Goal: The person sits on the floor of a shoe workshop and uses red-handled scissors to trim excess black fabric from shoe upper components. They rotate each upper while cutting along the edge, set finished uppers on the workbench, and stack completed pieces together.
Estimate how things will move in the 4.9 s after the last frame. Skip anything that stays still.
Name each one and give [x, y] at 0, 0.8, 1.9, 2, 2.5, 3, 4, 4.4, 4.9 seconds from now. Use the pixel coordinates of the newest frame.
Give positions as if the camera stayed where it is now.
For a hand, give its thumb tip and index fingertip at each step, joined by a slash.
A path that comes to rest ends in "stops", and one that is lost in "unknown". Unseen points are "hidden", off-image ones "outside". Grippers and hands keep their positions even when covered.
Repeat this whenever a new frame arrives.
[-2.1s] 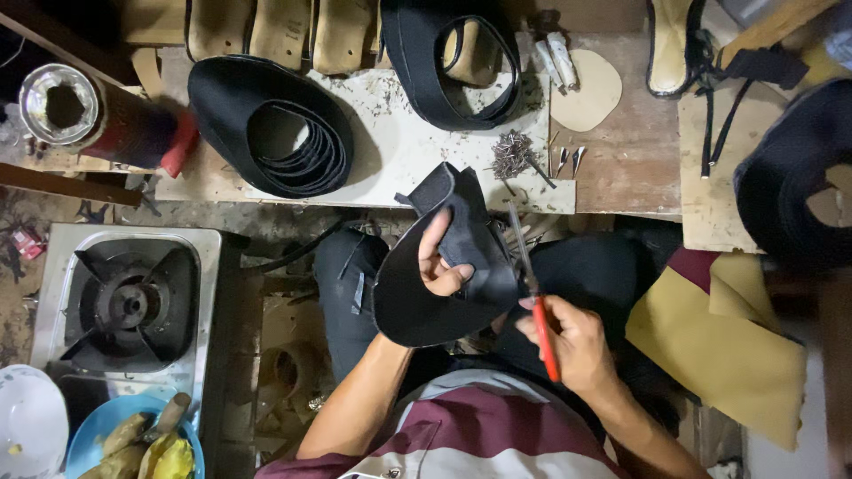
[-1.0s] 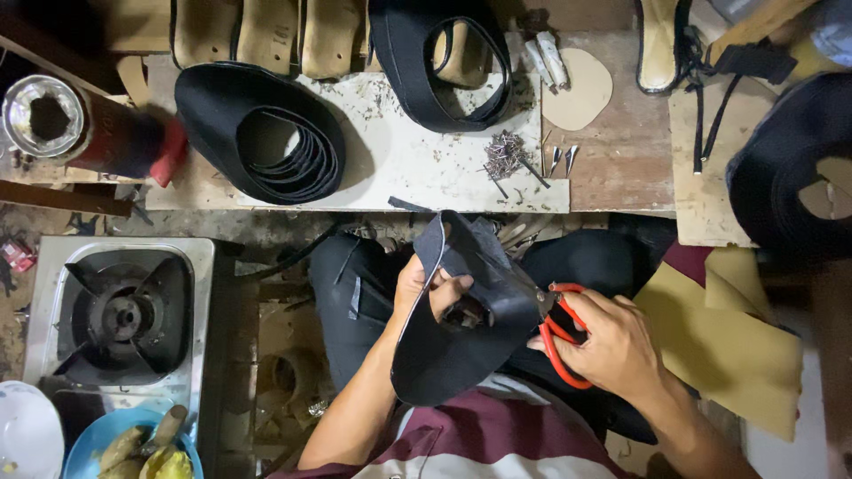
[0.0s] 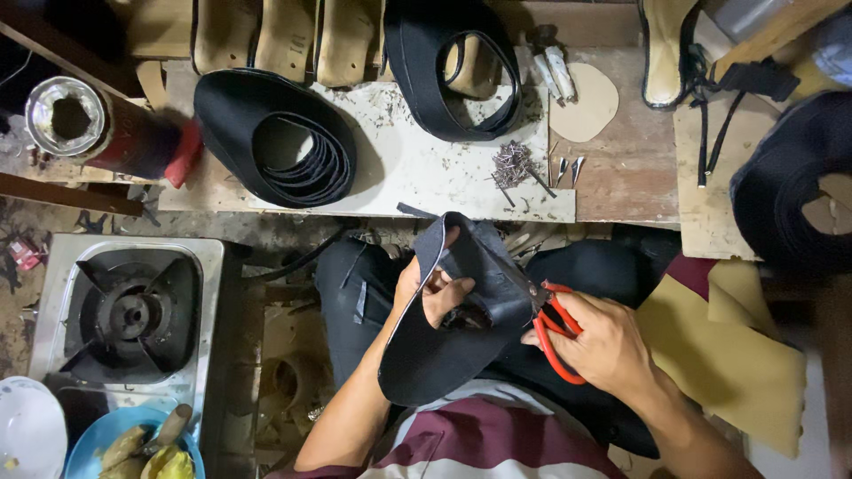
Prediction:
red-handled scissors: [541, 303] [543, 299] [556, 289] [558, 290] [544, 274] [553, 290] [538, 275] [536, 307] [546, 313]
black shoe upper with grey lining: [450, 313] [429, 293] [434, 287] [438, 288] [462, 325] [474, 352] [452, 322] [460, 289] [447, 294]
left hand: [469, 289]/[456, 236] [455, 272]/[442, 221] [452, 294]/[459, 227] [451, 295]/[461, 226] [464, 277]/[463, 251] [432, 300]/[444, 294] [472, 280]/[475, 265] [462, 269]/[441, 232] [457, 272]/[430, 228]
right hand: [530, 338]/[549, 303] [532, 334]/[552, 300] [556, 324]/[577, 279] [560, 324]/[579, 281] [533, 305]/[532, 299] [551, 327]/[550, 311] [514, 311]/[524, 289] [521, 338]/[536, 307] [537, 346]/[570, 313]

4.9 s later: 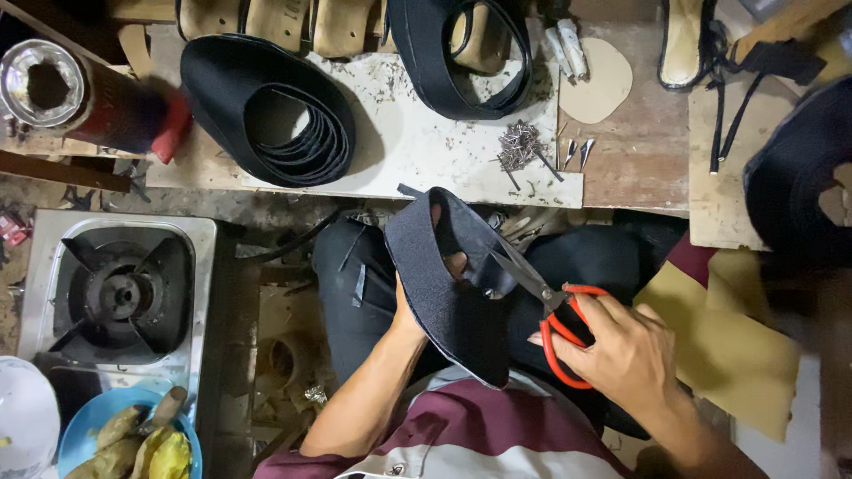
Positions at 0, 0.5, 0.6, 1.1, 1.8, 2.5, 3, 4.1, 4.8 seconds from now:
red-handled scissors: [552, 303] [548, 309] [548, 309] [547, 311] [539, 306] [538, 300] [542, 303] [532, 288] [532, 284]
black shoe upper with grey lining: [450, 282] [448, 288] [448, 289] [443, 281] [444, 282] [457, 297] [462, 303] [439, 276] [446, 277]
left hand: [461, 259]/[434, 212] [456, 266]/[426, 222] [456, 266]/[427, 223] [460, 267]/[448, 248] [467, 272]/[452, 252] [477, 283]/[469, 268] [454, 263]/[452, 248] [464, 268]/[441, 234] [474, 275]/[458, 244]
right hand: [542, 337]/[577, 304] [542, 343]/[573, 301] [543, 344]/[574, 302] [542, 345]/[573, 303] [534, 337]/[563, 296] [534, 335]/[563, 298] [539, 337]/[563, 311] [525, 324]/[556, 282] [525, 318]/[557, 280]

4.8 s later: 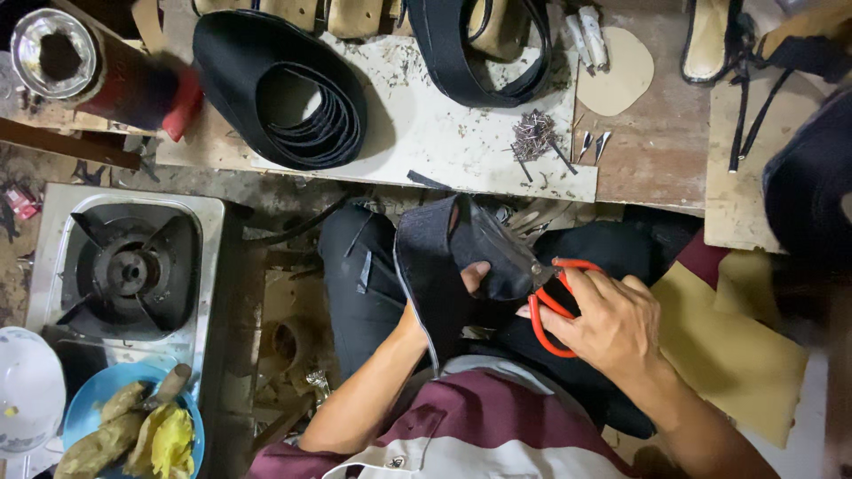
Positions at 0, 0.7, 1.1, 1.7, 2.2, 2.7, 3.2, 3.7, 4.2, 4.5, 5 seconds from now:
red-handled scissors: [542, 275] [554, 287] [553, 283] [652, 149] [667, 240] stops
black shoe upper with grey lining: [453, 266] [430, 259] [450, 257] [404, 248] [461, 229] [465, 218] [461, 288] [582, 398] outside hidden hidden
left hand: [481, 266]/[466, 233] [466, 251]/[461, 237] [475, 254]/[457, 216] [467, 246]/[453, 197] [512, 274]/[517, 224] [385, 187]/[418, 159] [401, 267]/[406, 219] [488, 314]/[510, 272] [496, 349]/[515, 319] [500, 356]/[517, 327] [500, 355]/[516, 329]
right hand: [531, 311]/[566, 274] [542, 321]/[575, 292] [545, 316]/[575, 282] [636, 174]/[673, 174] [545, 289]/[534, 263] [527, 267]/[523, 246] [522, 378]/[531, 366] outside outside outside outside

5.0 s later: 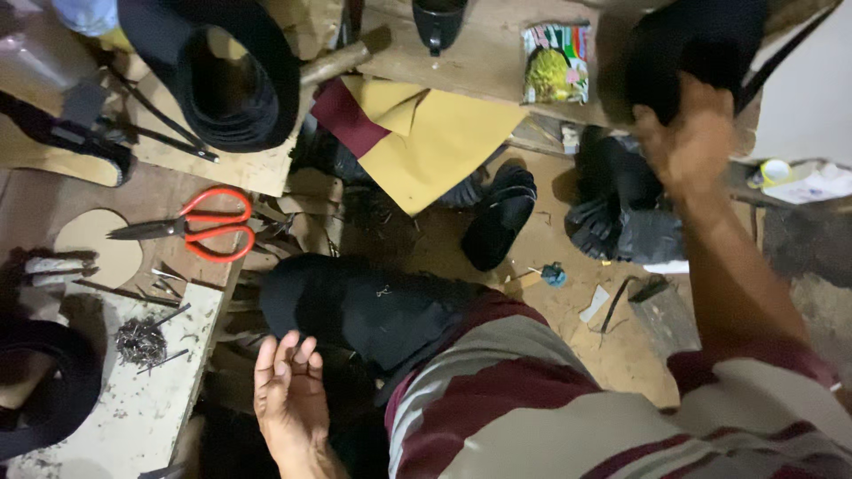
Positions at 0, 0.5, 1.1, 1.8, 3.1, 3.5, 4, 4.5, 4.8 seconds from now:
stack of black shoe uppers: [695, 60] [401, 210] [357, 234] [332, 260] [329, 275] [333, 277] [287, 301] [641, 11] [645, 29]
left hand: [279, 368]/[271, 339] [302, 344]/[311, 288] [275, 289]/[320, 247] [351, 325]/[330, 300] [339, 339]/[307, 300] [344, 340]/[313, 300] [284, 351]/[281, 314] [301, 343]/[296, 297] [319, 319]/[317, 282]
right hand: [639, 116]/[684, 68] [476, 302]/[482, 262] [421, 298]/[393, 261] [388, 293]/[363, 259] [296, 302]/[275, 263] [296, 302]/[259, 259] [366, 359]/[311, 318] [575, 136]/[623, 54] [598, 80]/[619, 32]

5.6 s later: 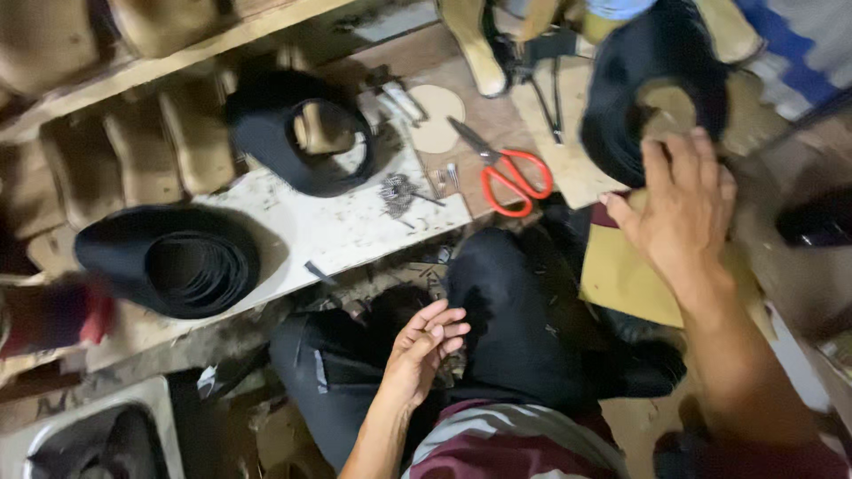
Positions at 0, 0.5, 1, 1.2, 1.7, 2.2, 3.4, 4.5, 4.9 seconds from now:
thick stack of black shoe uppers: [655, 93] [625, 99] [445, 248] [428, 248] [424, 257] [442, 260] [451, 284] [604, 80] [518, 105]
left hand: [439, 328]/[446, 303] [395, 283]/[399, 259] [354, 258]/[332, 211] [339, 264]/[318, 220] [338, 269]/[318, 231] [371, 303]/[358, 301] [392, 316]/[406, 289] [350, 319]/[352, 299] [336, 327]/[337, 310]
right hand: [611, 205]/[651, 149] [638, 202]/[675, 180] [575, 292]/[553, 260] [564, 279]/[538, 257] [560, 267]/[525, 265] [566, 265]/[535, 247] [561, 297]/[532, 286] [608, 136]/[627, 118] [412, 182]/[408, 147]

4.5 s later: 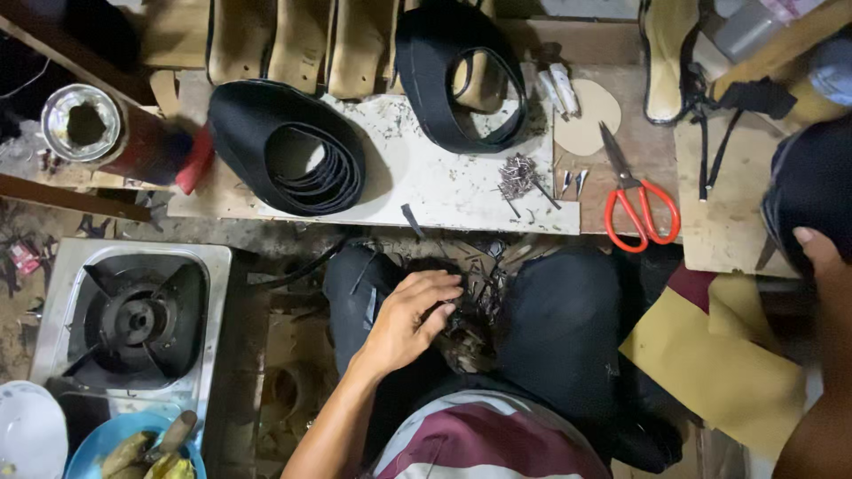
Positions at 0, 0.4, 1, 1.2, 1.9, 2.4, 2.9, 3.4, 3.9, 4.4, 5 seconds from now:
thick stack of black shoe uppers: [815, 193] [749, 195] stops
black shoe upper with white edge: [461, 76] [461, 76] [462, 63] [463, 73] [470, 90] [455, 181] [444, 168] [441, 190] [464, 184] [493, 156] [498, 130]
black shoe upper: hidden hidden [406, 60] [407, 67] [383, 97] [351, 210] [333, 176] [383, 180] [407, 189] [386, 193] [383, 210]
left hand: [448, 310]/[457, 291] [416, 304]/[423, 289] [404, 300]/[409, 284] [411, 297]/[416, 282] [422, 281]/[412, 237] [430, 262]/[419, 238] [420, 258]/[417, 225] [416, 246]/[425, 235] [422, 251]/[417, 214] [392, 242]/[389, 220] [350, 251]/[349, 273]
right hand: [774, 245]/[802, 236] [567, 207]/[583, 173] [487, 122]/[488, 102] [498, 134]/[496, 114] [484, 189]/[481, 176] [484, 240]/[483, 240] [482, 247]/[481, 246] [487, 239]/[495, 224] [500, 226]/[507, 211] [529, 214]/[539, 199] [525, 195]/[535, 180]

